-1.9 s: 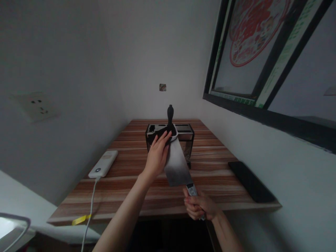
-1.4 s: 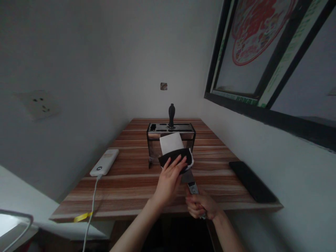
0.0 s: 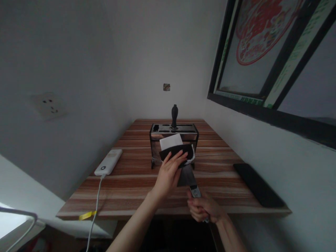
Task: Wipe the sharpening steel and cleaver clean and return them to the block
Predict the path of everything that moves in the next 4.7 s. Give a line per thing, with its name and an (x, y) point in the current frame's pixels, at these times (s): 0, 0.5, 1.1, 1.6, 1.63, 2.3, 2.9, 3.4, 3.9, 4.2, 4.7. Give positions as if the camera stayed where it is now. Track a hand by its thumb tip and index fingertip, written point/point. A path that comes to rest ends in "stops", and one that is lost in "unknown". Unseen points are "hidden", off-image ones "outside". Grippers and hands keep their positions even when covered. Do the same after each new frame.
steel cleaver: (185, 174) (180, 165) (181, 161) (179, 163) (179, 163) (186, 172) (180, 166) (180, 161) (180, 162) (179, 160) (185, 169)
black cloth with white trim: (177, 154) (169, 134) (186, 178) (187, 183) (187, 183) (179, 151) (169, 134) (187, 179) (188, 185) (185, 177) (176, 148)
left hand: (179, 168)/(188, 158) (172, 146)/(178, 134) (187, 194)/(197, 184) (187, 200)/(198, 190) (187, 200)/(198, 190) (180, 165)/(189, 155) (172, 144)/(179, 133) (186, 196)/(197, 186) (187, 202)/(199, 192) (184, 194)/(195, 184) (177, 161)/(186, 152)
right hand: (189, 203)/(192, 201) (190, 203)/(193, 201) (190, 199)/(197, 204) (190, 202)/(199, 207) (190, 203)/(199, 207) (189, 202)/(192, 200) (189, 203)/(194, 201) (190, 202)/(196, 205) (190, 204)/(202, 209) (189, 202)/(196, 205) (190, 202)/(193, 200)

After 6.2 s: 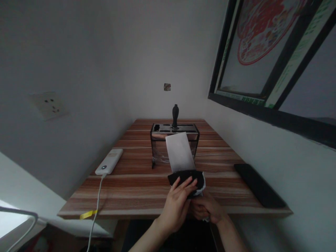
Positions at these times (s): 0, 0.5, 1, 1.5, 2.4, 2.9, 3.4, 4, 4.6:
steel cleaver: (182, 161) (180, 158) (184, 166) (179, 165) (166, 167) (164, 175) (157, 174) (163, 163) (168, 153)
black cloth with white trim: (187, 181) (185, 174) (175, 145) (156, 129) (167, 193) (164, 201) (151, 201) (175, 185) (175, 171)
left hand: (187, 199)/(197, 188) (185, 192)/(196, 181) (177, 158)/(186, 149) (150, 135)/(152, 129) (157, 189)/(160, 181) (162, 192)/(163, 186) (153, 200)/(150, 194) (174, 199)/(188, 183) (183, 184)/(191, 167)
right hand: (190, 199)/(198, 204) (190, 200)/(195, 203) (191, 202)/(194, 200) (191, 206)/(194, 202) (180, 197)/(184, 196) (180, 207)/(182, 201) (176, 212)/(178, 211) unknown

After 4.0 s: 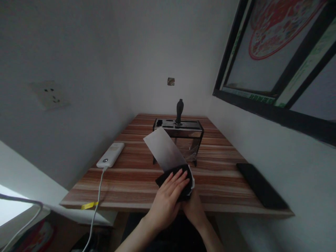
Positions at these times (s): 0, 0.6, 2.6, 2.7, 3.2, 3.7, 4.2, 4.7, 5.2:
steel cleaver: (165, 159) (170, 150) hidden (172, 150) (185, 166) (178, 159) (169, 140) (172, 154) (172, 153)
black cloth with white trim: (177, 181) (177, 167) (181, 175) (180, 172) (168, 150) (160, 134) (174, 156) (182, 178) (182, 175)
left hand: (175, 196)/(190, 181) (184, 181)/(193, 165) (193, 192)/(201, 176) (191, 189)/(200, 174) (179, 162)/(186, 148) (172, 143)/(176, 130) (183, 169)/(191, 157) (191, 196)/(200, 184) (192, 194)/(202, 180)

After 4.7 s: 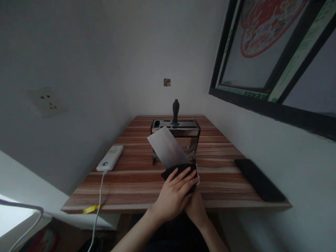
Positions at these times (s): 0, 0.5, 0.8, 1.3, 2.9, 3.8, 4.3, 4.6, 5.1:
steel cleaver: (171, 154) (170, 152) (168, 143) (177, 157) hidden (183, 166) (173, 157) (180, 162) (171, 149)
black cloth with white trim: (181, 176) (181, 174) (175, 159) (159, 133) (182, 173) (167, 148) (154, 131) (164, 142) (179, 168)
left hand: (190, 193)/(199, 181) (191, 191)/(200, 177) (185, 173)/(194, 160) (170, 144)/(175, 131) (193, 189)/(201, 176) (178, 160)/(184, 147) (165, 140)/(168, 127) (174, 153)/(179, 140) (189, 182)/(197, 168)
right hand: (181, 193)/(175, 185) (180, 191)/(175, 185) (178, 192)/(177, 188) (175, 192)/(179, 194) unknown

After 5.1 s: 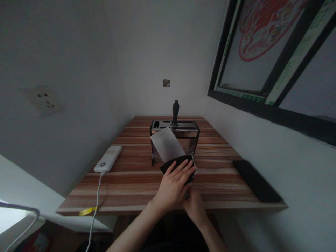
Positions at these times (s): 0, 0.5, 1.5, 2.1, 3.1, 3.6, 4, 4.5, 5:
steel cleaver: (171, 150) (172, 154) (179, 162) (174, 159) (172, 153) (170, 152) (167, 143) (175, 158) (185, 166)
black cloth with white trim: (178, 169) (181, 175) (163, 141) (157, 135) (182, 177) (180, 173) (175, 160) (157, 132) (168, 150)
left hand: (189, 183)/(196, 168) (191, 189)/(199, 178) (175, 154)/(180, 141) (168, 142)/(171, 130) (193, 192)/(200, 181) (193, 189)/(200, 174) (185, 173)/(194, 160) (169, 143)/(174, 130) (178, 160)/(185, 147)

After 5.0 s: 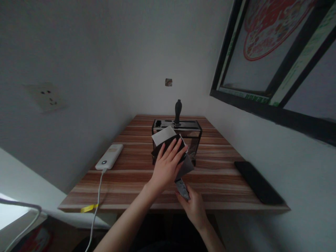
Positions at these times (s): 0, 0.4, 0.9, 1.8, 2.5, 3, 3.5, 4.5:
steel cleaver: (186, 166) (175, 152) (173, 151) (180, 161) (186, 165) (172, 154) (174, 156) (177, 158)
black cloth with white trim: (170, 149) (185, 177) (183, 174) (165, 139) (170, 149) (182, 178) (182, 175) (160, 132)
left hand: (180, 160)/(187, 147) (193, 191)/(202, 178) (193, 190)/(201, 177) (174, 151)/(181, 138) (181, 159)/(187, 146) (193, 194)/(201, 182) (192, 191)/(200, 179) (171, 142)/(175, 130)
right hand: (177, 192)/(178, 192) (181, 191)/(178, 182) (181, 193)/(175, 191) (176, 192)/(179, 195) (177, 191)/(178, 192) (182, 191)/(178, 182) unknown

